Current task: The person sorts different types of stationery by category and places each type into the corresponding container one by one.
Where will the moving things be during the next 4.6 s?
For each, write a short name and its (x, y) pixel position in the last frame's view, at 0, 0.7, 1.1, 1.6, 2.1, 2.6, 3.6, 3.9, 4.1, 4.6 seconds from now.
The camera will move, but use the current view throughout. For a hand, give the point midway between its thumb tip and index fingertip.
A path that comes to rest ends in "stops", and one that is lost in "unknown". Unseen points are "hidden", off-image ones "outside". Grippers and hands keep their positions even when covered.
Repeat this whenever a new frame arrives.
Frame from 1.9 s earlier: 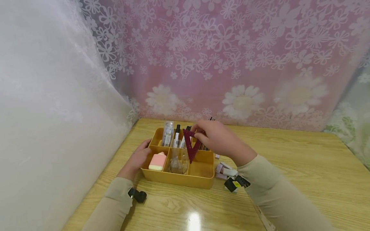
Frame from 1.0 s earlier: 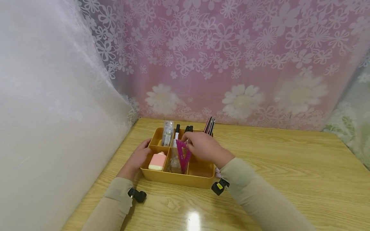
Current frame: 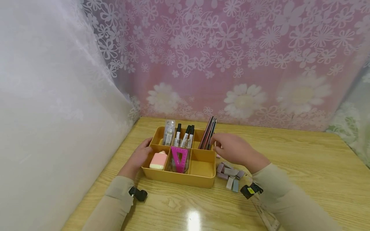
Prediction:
clear lilac triangle ruler: hidden (262, 193) (260, 192) (260, 188) (259, 182) (247, 169) (192, 154) (180, 161) (179, 162) (180, 164)
right hand: (215, 147) (249, 168) (254, 180) (253, 176) (253, 164) (241, 149) (200, 141) (192, 145) (189, 149) (199, 150)

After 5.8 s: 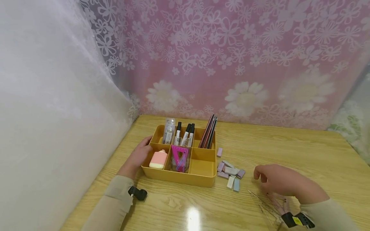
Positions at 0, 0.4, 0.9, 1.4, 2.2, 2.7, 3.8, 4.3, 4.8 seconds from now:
clear pink triangle ruler: (280, 203) (280, 203) (278, 201) (270, 189) (217, 163) (188, 159) (182, 162) stops
right hand: (259, 182) (272, 192) (273, 190) (260, 178) (224, 153) (197, 149) (190, 155) (214, 162) (244, 180)

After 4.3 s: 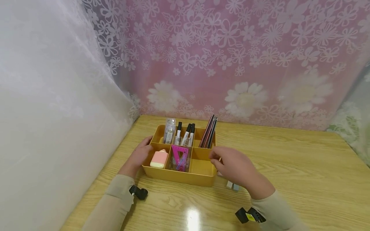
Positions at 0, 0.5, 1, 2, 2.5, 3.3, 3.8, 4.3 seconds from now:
clear colorless triangle ruler: (267, 208) (267, 208) (267, 207) (250, 185) (229, 165) (184, 152) (182, 157) (181, 161)
right hand: (214, 161) (244, 179) (257, 194) (244, 174) (227, 149) (192, 139) (191, 142) (207, 142)

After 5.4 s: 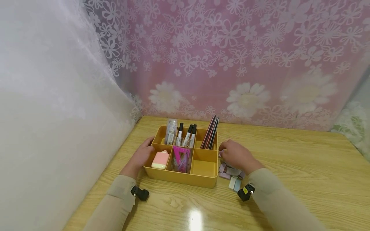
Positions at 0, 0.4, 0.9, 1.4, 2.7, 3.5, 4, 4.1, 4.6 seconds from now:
pale lavender eraser: (220, 154) (220, 155) (222, 153) (220, 150) hidden (226, 163) (227, 157) (226, 156) (218, 152)
right hand: (224, 152) (224, 154) (225, 152) (224, 150) (229, 157) (229, 161) (232, 156) (231, 155) (222, 151)

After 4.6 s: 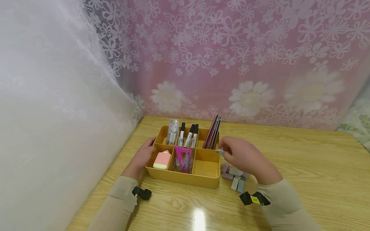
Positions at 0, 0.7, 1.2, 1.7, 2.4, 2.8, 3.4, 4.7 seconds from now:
pale lavender eraser: (221, 152) (209, 162) (208, 173) stops
purple eraser: (225, 168) (225, 168) (225, 168) (225, 168) (223, 167) (225, 164) (224, 158) (203, 164)
right hand: (225, 151) (212, 154) (224, 151) (230, 161) (227, 168) (231, 163) (229, 158) (235, 160)

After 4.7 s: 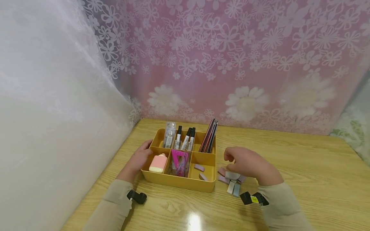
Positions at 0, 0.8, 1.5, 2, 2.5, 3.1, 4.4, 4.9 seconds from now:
light gray eraser: (232, 175) (227, 174) (226, 166) (221, 159) (211, 158) (207, 170) stops
right hand: (231, 164) (232, 174) (230, 168) (225, 160) (215, 158) (223, 158) (223, 171) (223, 169)

